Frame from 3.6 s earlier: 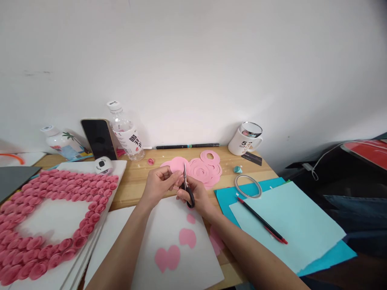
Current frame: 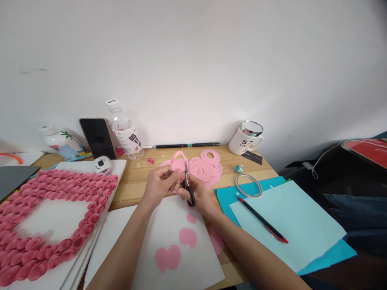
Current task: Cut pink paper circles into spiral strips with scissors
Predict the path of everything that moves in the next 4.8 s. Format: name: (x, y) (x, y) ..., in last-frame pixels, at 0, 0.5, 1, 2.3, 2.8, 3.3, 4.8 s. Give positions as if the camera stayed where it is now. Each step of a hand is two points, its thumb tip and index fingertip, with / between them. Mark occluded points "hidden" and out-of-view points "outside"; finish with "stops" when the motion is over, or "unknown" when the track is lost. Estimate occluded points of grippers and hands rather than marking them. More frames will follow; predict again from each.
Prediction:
pink paper spiral strip: (179, 164) (178, 164) (178, 163) (180, 165) (179, 166) (179, 168) (176, 185)
left hand: (182, 172)/(176, 183) (180, 170)/(175, 181) (177, 168)/(175, 177) (181, 171)/(178, 182) (177, 168)/(176, 176) (180, 173)/(177, 181) (155, 163)/(153, 161)
right hand: (175, 191)/(180, 186) (177, 191)/(181, 186) (177, 191)/(180, 188) (176, 193)/(182, 188) (176, 192)/(180, 189) (175, 194)/(183, 188) (188, 186)/(185, 177)

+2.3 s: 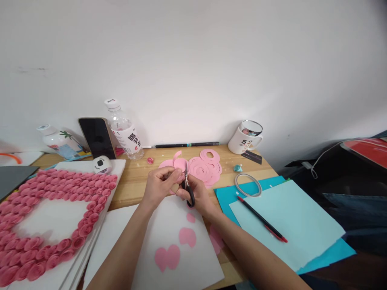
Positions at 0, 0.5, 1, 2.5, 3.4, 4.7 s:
black-handled scissors: (188, 187) (187, 188) (187, 188) (186, 182) (186, 182) (220, 168)
pink paper spiral strip: (180, 165) (179, 166) (179, 168) (176, 185) (176, 183) (201, 162)
left hand: (180, 171)/(178, 181) (176, 168)/(175, 176) (179, 172)/(176, 181) (154, 163)/(152, 161) (170, 178)/(170, 171) (174, 181)/(172, 174)
right hand: (176, 192)/(182, 188) (175, 192)/(180, 189) (174, 194)/(182, 187) (188, 185)/(184, 176) (187, 185)/(185, 177) (211, 163)/(219, 163)

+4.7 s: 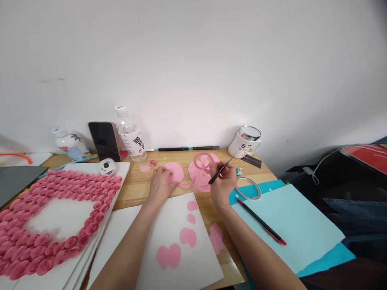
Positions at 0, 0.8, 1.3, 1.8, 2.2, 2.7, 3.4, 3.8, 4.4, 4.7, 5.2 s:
black-handled scissors: (220, 171) (227, 169) (205, 171) (206, 172) (207, 171) (188, 187) (192, 184) stops
pink paper circle: (174, 172) (174, 172) (173, 172) (190, 167) (189, 167) (176, 157) (176, 161) (176, 162) (174, 163) (177, 163) (177, 163)
left hand: (176, 183)/(174, 176) (177, 183)/(174, 174) (175, 181)/(173, 181) (180, 176)/(185, 177) (188, 176)/(183, 176) (181, 169)/(178, 172) (184, 173)/(179, 179) (184, 174)/(181, 178) (184, 174)/(179, 181) (185, 175)/(181, 177) (184, 174)/(180, 181)
right hand: (212, 165)/(220, 165) (219, 163)/(227, 162) (194, 170)/(198, 168) (198, 167)/(199, 171) (195, 171)/(199, 169) (177, 195)/(178, 185) (180, 188)/(183, 184) (181, 187)/(185, 184) (179, 188)/(183, 188) (181, 187)/(184, 184) (182, 185)/(185, 185)

